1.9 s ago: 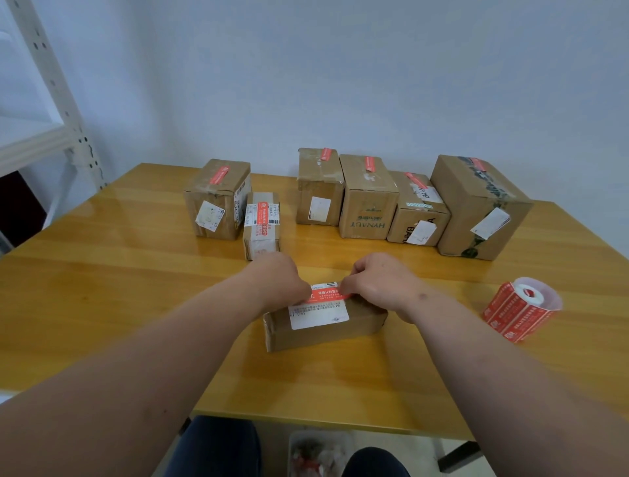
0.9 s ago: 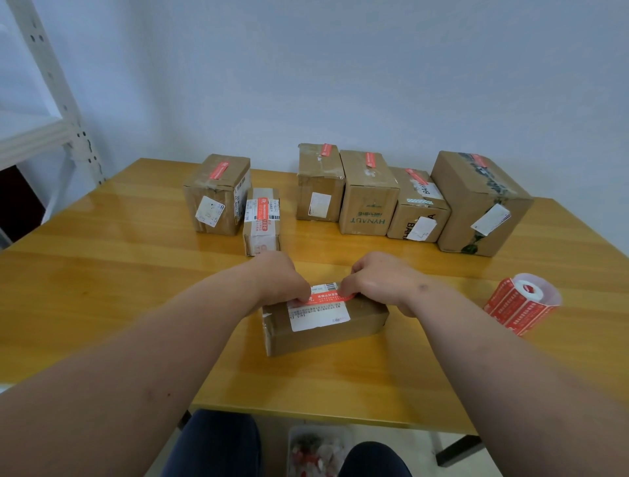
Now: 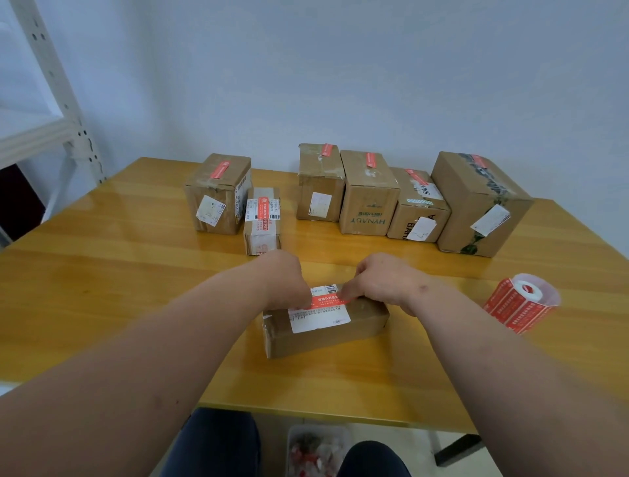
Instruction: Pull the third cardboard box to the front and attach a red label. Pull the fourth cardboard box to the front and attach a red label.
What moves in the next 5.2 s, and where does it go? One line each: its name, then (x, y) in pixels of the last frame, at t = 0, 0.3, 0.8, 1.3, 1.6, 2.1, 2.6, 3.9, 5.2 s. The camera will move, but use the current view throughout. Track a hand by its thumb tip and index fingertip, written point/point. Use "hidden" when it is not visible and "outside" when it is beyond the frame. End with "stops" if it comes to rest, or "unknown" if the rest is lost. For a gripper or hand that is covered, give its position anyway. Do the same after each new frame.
small flat cardboard box with white shipping label: (325, 323) (326, 323) (324, 319) (323, 318) (323, 317) (323, 318) (320, 318) (270, 167) (260, 163)
red label sticker: (323, 300) (325, 300) (325, 297) (324, 296) (325, 297) (322, 296) (321, 300) (277, 169) (265, 162)
medium taped cardboard box with barcode label: (320, 183) (320, 183) (320, 183) (320, 183) (320, 183) (320, 183) (320, 183) (313, 168) (304, 161)
red label sticker: (326, 149) (326, 149) (326, 149) (326, 149) (326, 149) (326, 149) (326, 149) (321, 141) (310, 136)
left hand: (311, 297)/(293, 297) (312, 299)/(277, 294) (322, 294)/(296, 285) (296, 287)/(298, 283) (301, 286)/(298, 281) (307, 287)/(297, 280) (296, 292)/(298, 279) (251, 198)/(254, 160) (248, 200)/(261, 170)
right hand: (334, 292)/(350, 293) (340, 294)/(349, 278) (328, 297)/(348, 287) (350, 292)/(350, 289) (351, 282)/(354, 289) (341, 296)/(349, 295) (344, 300)/(340, 284) (307, 192)/(309, 156) (291, 185)/(296, 172)

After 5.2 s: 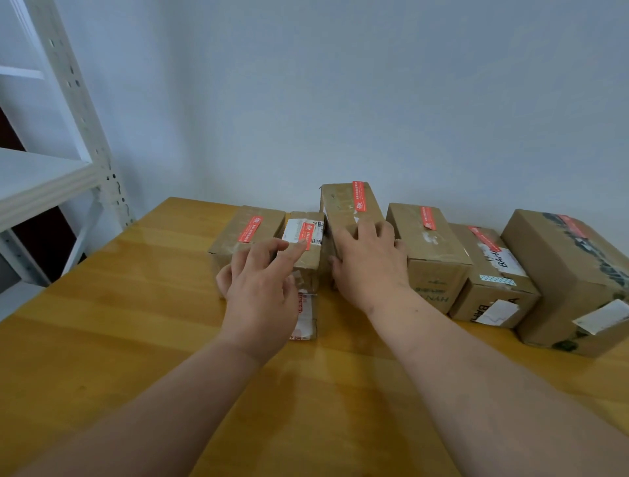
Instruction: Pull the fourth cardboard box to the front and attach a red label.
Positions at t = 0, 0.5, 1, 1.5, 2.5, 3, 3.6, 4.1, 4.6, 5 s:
small flat cardboard box with white shipping label: (302, 247) (304, 259) (325, 350) stops
red label sticker: (306, 234) (303, 239) (312, 255) stops
medium taped cardboard box with barcode label: (351, 226) (364, 292) (429, 437) (427, 465) (422, 466) outside (438, 476) stops
red label sticker: (360, 196) (366, 239) (386, 359) (381, 378) (374, 374) (381, 376) (400, 356) (416, 376) (427, 419) (422, 358)
left hand: (282, 279)/(300, 242) (291, 287)/(305, 247) (390, 355)/(376, 290) (397, 402)/(377, 337) (336, 349)/(321, 371) (346, 336)/(329, 359) (393, 332)/(376, 349) (412, 352)/(387, 370) (414, 359)/(389, 377) (423, 388)/(409, 374)
right hand: (334, 255)/(339, 237) (357, 306)/(378, 249) (510, 456)/(434, 338) (429, 376)/(413, 370) (410, 376)/(402, 364) (418, 433)/(404, 347) (417, 362)/(397, 309) (436, 362)/(417, 359) (409, 379)/(411, 376) (435, 330)/(436, 329)

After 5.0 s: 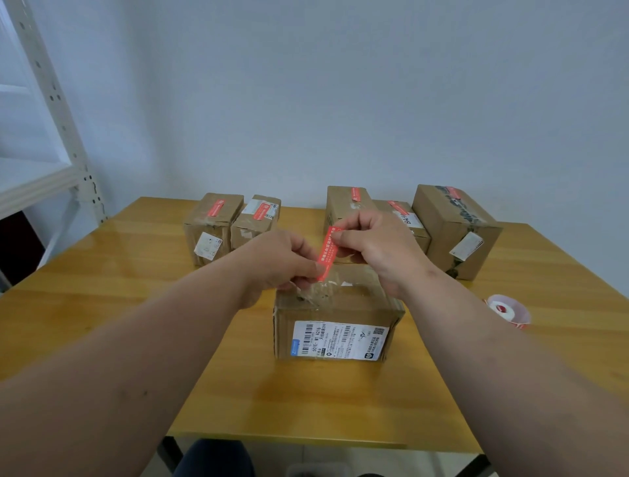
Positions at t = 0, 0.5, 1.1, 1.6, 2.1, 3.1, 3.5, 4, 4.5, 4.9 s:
medium taped cardboard box with barcode label: (336, 313) (336, 312) (334, 312) (333, 312) (332, 312) (332, 313) (331, 313) (331, 315) (333, 314) (325, 296)
red label sticker: (327, 254) (328, 271) (329, 279) (331, 283) (330, 279) (332, 284) (330, 284) (328, 285) (332, 283) (323, 304)
left hand: (326, 268)/(321, 266) (314, 265)/(322, 267) (318, 264)/(320, 272) (316, 271)/(320, 272) (319, 263)/(311, 251) (314, 275)/(312, 257) (308, 285)/(311, 259) (316, 275)/(307, 258) (307, 280)/(300, 273) (270, 239)/(277, 256)
right hand: (333, 237)/(332, 234) (353, 262)/(364, 271) (348, 269)/(359, 278) (349, 276)/(361, 278) (333, 267)/(351, 259) (356, 273)/(344, 263) (352, 281)/(342, 265) (335, 270)/(340, 267) (360, 273)/(361, 259) (384, 239)/(373, 266)

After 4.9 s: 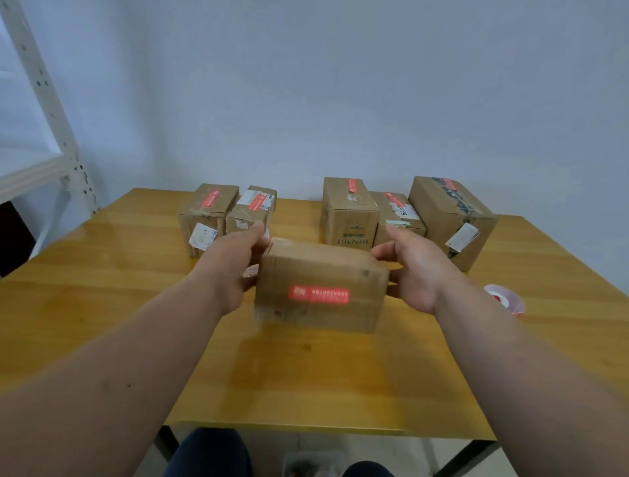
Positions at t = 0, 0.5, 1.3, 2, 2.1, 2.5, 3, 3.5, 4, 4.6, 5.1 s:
medium taped cardboard box with barcode label: (321, 286) (328, 292) (308, 297) (313, 301) (314, 302) (314, 301) (313, 301) (313, 302) (314, 302) (308, 300) (308, 302)
red label sticker: hidden hidden (338, 268) (340, 269) (341, 269) (341, 269) (339, 269) (338, 268) (335, 260) (312, 215) (316, 251)
left hand: (266, 229)/(274, 246) (268, 234)/(266, 250) (302, 262)/(286, 252) (320, 274)/(285, 245) (319, 273)/(284, 245) (319, 274)/(286, 247) (319, 275)/(285, 246) (318, 275)/(284, 246) (320, 274)/(284, 246) (284, 222)/(283, 230) (285, 235)/(290, 245)
right hand: (381, 230)/(370, 256) (384, 237)/(375, 247) (366, 266)/(363, 269) (372, 273)/(367, 267) (365, 271)/(366, 267) (356, 269)/(367, 273) (354, 267)/(373, 277) (359, 269)/(373, 276) (346, 249)/(353, 256) (328, 222)/(337, 227) (332, 245)/(342, 249)

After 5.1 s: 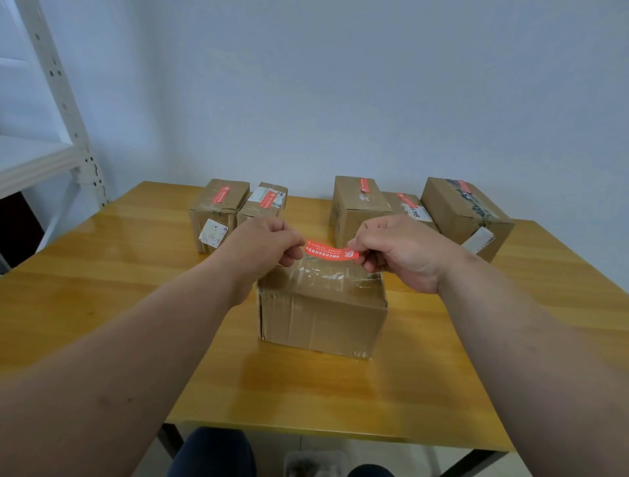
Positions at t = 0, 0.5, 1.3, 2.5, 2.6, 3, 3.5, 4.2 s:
red label sticker: (331, 252) (331, 259) (327, 268) (326, 275) stops
left hand: (300, 235)/(305, 245) (303, 256)/(306, 247) (311, 257)/(311, 257) (302, 270)/(304, 248) (296, 269)/(304, 249) (306, 276)/(302, 251) (321, 270)/(297, 248) (300, 264)/(301, 249)
right hand: (348, 246)/(359, 251) (348, 252)/(361, 257) (345, 263)/(364, 262) (351, 276)/(348, 263) (357, 275)/(347, 265) (341, 288)/(342, 272) (335, 279)/(341, 272) (347, 279)/(341, 265)

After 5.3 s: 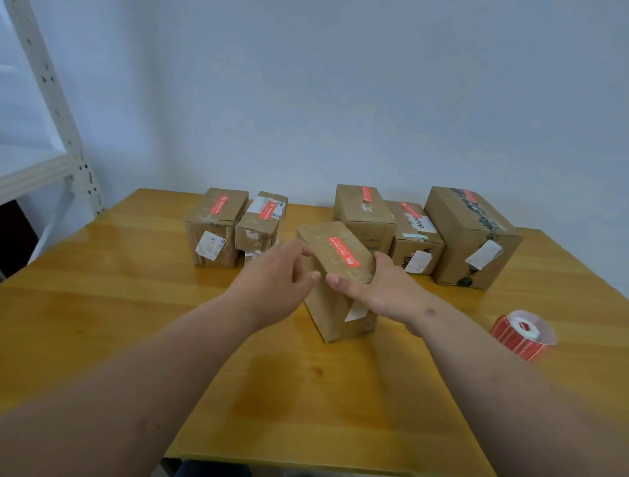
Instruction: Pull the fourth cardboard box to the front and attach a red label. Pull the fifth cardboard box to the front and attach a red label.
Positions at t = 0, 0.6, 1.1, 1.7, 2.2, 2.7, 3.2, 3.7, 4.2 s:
medium taped cardboard box with barcode label: (338, 281) (308, 228) (308, 213) (309, 222) stops
red label sticker: (343, 252) (309, 206) (310, 194) (312, 200) stops
HYNAUT printed cardboard box: (365, 216) (360, 215) (358, 220) (380, 283) (350, 336) (338, 335) (337, 332) (335, 329) (336, 326)
red label sticker: (367, 194) (360, 185) (363, 189) (379, 235) (328, 292) (314, 282) (301, 272) (287, 262) (312, 239)
left hand: (320, 270)/(315, 247) (284, 236)/(290, 224) (308, 220)/(302, 190) (315, 240)/(313, 218) (333, 307)/(317, 265) (347, 290)/(334, 283) (329, 261)/(313, 274) (288, 231)/(291, 239) (302, 218)/(306, 229)
right hand: (325, 273)/(368, 252) (335, 237)/(347, 224) (344, 223)/(372, 204) (398, 295)/(414, 249) (375, 308)/(363, 275) (359, 291)/(340, 266) (366, 291)/(342, 266) (364, 291)/(339, 267) (374, 248)/(355, 239)

